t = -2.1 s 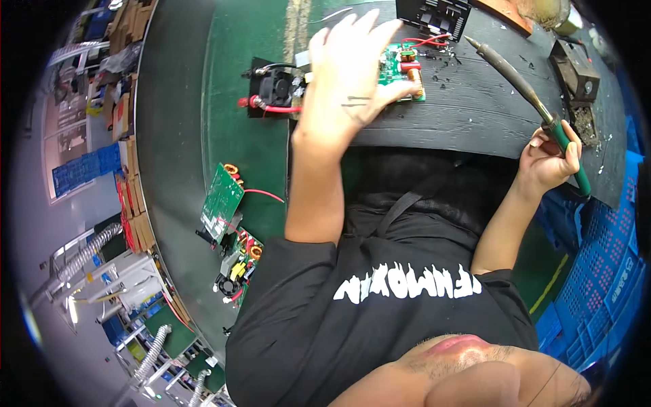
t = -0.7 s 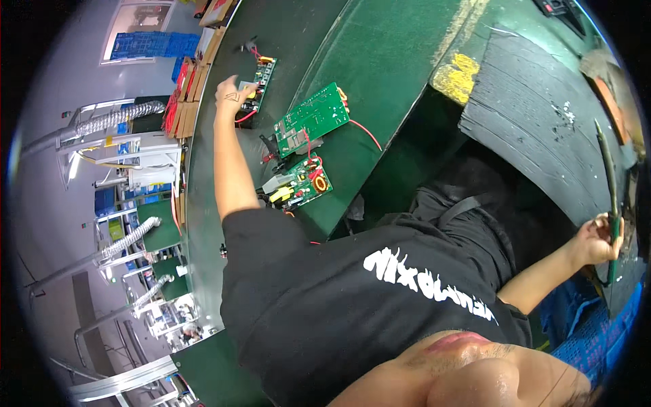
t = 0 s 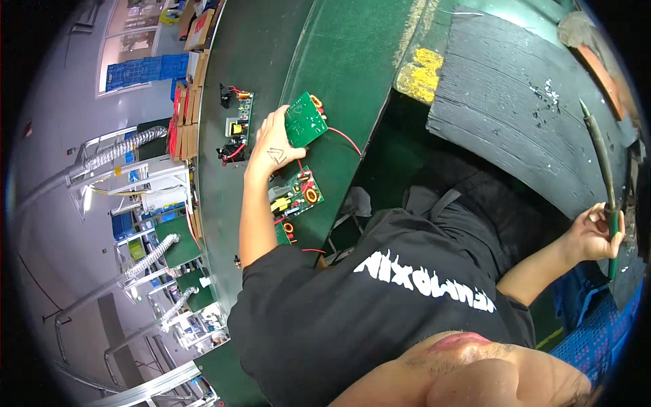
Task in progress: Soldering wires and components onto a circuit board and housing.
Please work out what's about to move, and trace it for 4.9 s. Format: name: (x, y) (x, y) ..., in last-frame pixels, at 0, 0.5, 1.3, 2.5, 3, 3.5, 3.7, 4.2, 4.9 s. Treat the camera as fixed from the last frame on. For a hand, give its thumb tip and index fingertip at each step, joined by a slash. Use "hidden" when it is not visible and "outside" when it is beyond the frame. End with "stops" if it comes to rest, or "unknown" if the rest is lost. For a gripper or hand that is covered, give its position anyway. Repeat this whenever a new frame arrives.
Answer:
soldering iron with green handle: (608, 185) (601, 187) (597, 190) (594, 186) (594, 186) (595, 186) (595, 186) (595, 187) (598, 192)
green circuit board with fan and red wires: (301, 124) (308, 25) (382, 64) (487, 72) stops
black socket panel: outside outside outside outside outside outside (541, 32) (553, 52) (553, 50)
left hand: (299, 151)/(287, 107) (318, 51)/(281, 14) (361, 97)/(341, 52) outside outside outside outside/(517, 0) (529, 10)/(527, 9) (525, 27)/(523, 22)

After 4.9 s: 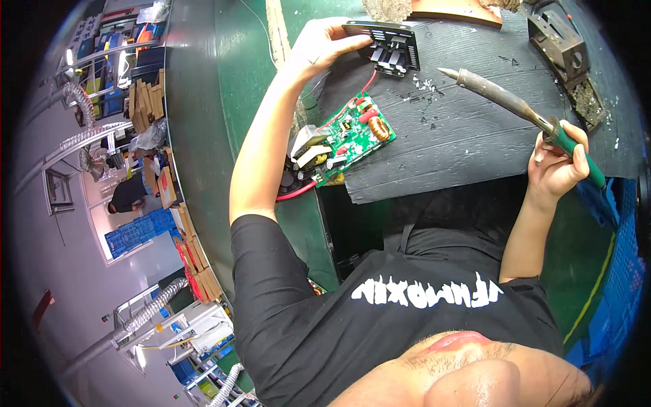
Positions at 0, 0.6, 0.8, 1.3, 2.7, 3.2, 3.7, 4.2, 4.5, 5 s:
soldering iron with green handle: (531, 116) (531, 112) (531, 112) (527, 113) (501, 106) (500, 106) (501, 106) (510, 101) (506, 96) (504, 97)
black socket panel: (387, 46) (389, 65) stops
silver solder wire: hidden (303, 78) (349, 93) (383, 92) (384, 83) (386, 82) (389, 83) (388, 81) (382, 79) (387, 78)
left hand: (361, 44)/(359, 37) (303, 98)/(302, 87) (335, 108)/(332, 101) (386, 90)/(380, 96) (384, 79)/(379, 76) (388, 77)/(383, 76) (385, 89)/(384, 78) (386, 78)/(381, 79) (383, 77)/(376, 78) (386, 85)/(382, 76)
right hand: (580, 150)/(562, 119) (583, 150)/(565, 118) (583, 151)/(563, 118) (584, 154)/(561, 118) (559, 138)/(535, 105) (558, 139)/(535, 105) (557, 138)/(533, 107) (570, 140)/(546, 106) (564, 135)/(539, 101) (560, 134)/(536, 102)

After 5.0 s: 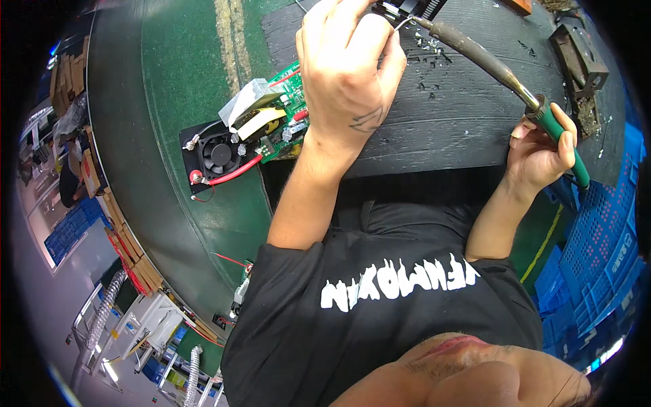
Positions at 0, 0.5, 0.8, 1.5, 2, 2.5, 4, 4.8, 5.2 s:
silver solder wire: (401, 24) (402, 27) (369, 16) (292, 31) (266, 39) stops
left hand: (390, 34)/(393, 21) (394, 35)/(393, 21) (348, 29)/(331, 14) (357, 13)/outside (305, 62)/(303, 38) (361, 37)/(361, 28) (390, 39)/(392, 22) (392, 38)/(397, 17) (394, 39)/(400, 17)
right hand: (569, 144)/(550, 103) (568, 136)/(547, 97) (571, 133)/(550, 91) (568, 124)/(547, 84) (570, 132)/(551, 94) (576, 146)/(559, 105) (569, 148)/(549, 107) stops

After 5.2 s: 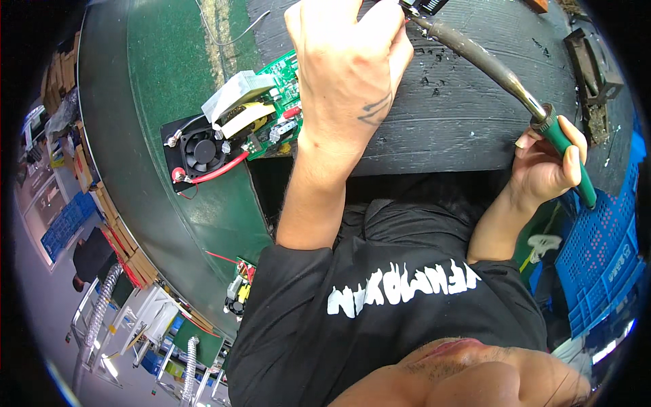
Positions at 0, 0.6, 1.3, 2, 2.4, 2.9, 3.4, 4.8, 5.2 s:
soldering iron with green handle: (521, 93) (519, 97) (522, 100) (518, 94) (517, 95) (518, 97) (521, 99) (534, 98) (535, 96)
right hand: (576, 158)/(559, 114) (568, 166)/(561, 124) (573, 165)/(563, 123) (571, 160)/(556, 114) (571, 157)/(552, 112) (572, 164)/(559, 118) (575, 169)/(563, 123) (579, 166)/(568, 125) (579, 157)/(567, 117)

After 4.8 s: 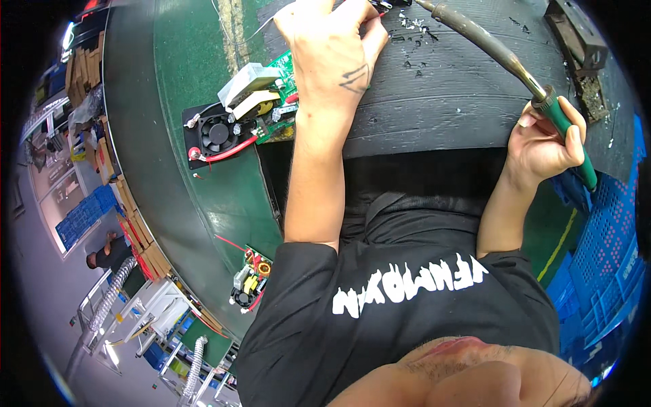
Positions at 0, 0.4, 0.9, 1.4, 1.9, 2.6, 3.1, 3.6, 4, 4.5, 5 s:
soldering iron with green handle: (523, 75) (524, 73) (520, 72) (531, 77) (529, 76) (510, 71) (507, 73) (508, 71) (507, 71) (509, 74) (515, 76)
black socket panel: (394, 3) (394, 3) (394, 3) (394, 3) (394, 3) outside outside outside outside outside outside
left hand: (376, 19)/(378, 6) (376, 18)/outside (346, 0)/outside (349, 8)/outside (378, 10)/outside (379, 11)/(373, 0) (386, 4)/outside (387, 3)/outside (385, 2)/outside (377, 14)/(376, 3) (388, 4)/outside
right hand: (578, 139)/(561, 97) (577, 130)/(559, 90) (573, 128)/(556, 91) (581, 135)/(563, 95) (581, 136)/(563, 94) (572, 129)/(553, 88) (572, 135)/(552, 88) (571, 130)/(552, 87) (568, 125)/(548, 85) (570, 127)/(550, 88) (574, 131)/(554, 89)

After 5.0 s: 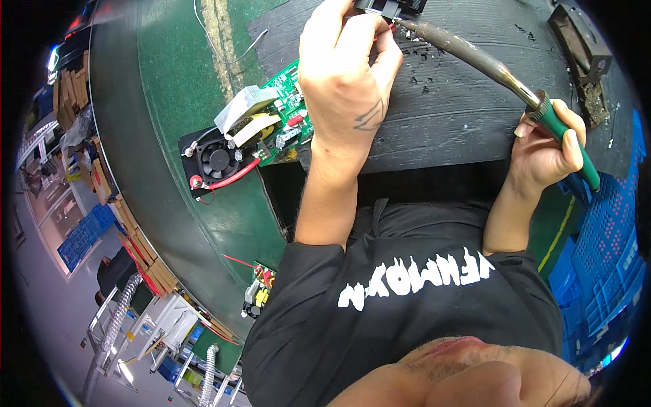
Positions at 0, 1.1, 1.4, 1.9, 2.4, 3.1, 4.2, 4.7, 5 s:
soldering iron with green handle: (514, 85) (509, 84) (511, 82) (514, 84) (516, 85) (510, 83) (539, 96) (558, 92) (554, 94)
right hand: (571, 139)/(553, 98) (571, 137)/(552, 96) (571, 138)/(551, 97) (574, 139)/(553, 97) (571, 136)/(551, 97) (570, 135)/(550, 96) (590, 156)/(578, 117) (596, 152)/(587, 118) (593, 151)/(584, 117)

